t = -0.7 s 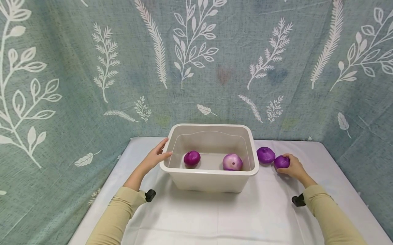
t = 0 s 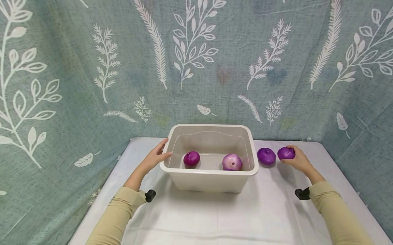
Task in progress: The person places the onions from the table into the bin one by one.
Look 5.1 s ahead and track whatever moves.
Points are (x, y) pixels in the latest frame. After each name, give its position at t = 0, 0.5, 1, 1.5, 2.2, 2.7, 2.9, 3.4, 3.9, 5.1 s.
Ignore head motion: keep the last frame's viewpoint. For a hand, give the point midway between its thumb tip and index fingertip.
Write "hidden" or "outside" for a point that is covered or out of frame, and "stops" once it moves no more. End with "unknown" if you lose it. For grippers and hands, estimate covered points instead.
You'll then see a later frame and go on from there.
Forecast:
purple onion: (286, 154) (287, 144) (282, 133) (273, 124) (252, 121) (237, 124) (210, 158) stops
right hand: (276, 153) (277, 143) (271, 132) (262, 123) (242, 120) (227, 123) (226, 121) (240, 119) (257, 128) (255, 153)

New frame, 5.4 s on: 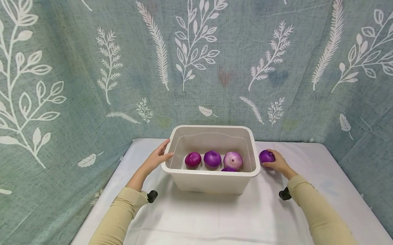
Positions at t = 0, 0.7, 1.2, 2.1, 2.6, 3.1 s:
purple onion: (267, 158) (270, 157) (273, 149) (268, 127) (250, 124) (232, 126)
right hand: (257, 157) (260, 156) (263, 148) (257, 125) (240, 122) (222, 124)

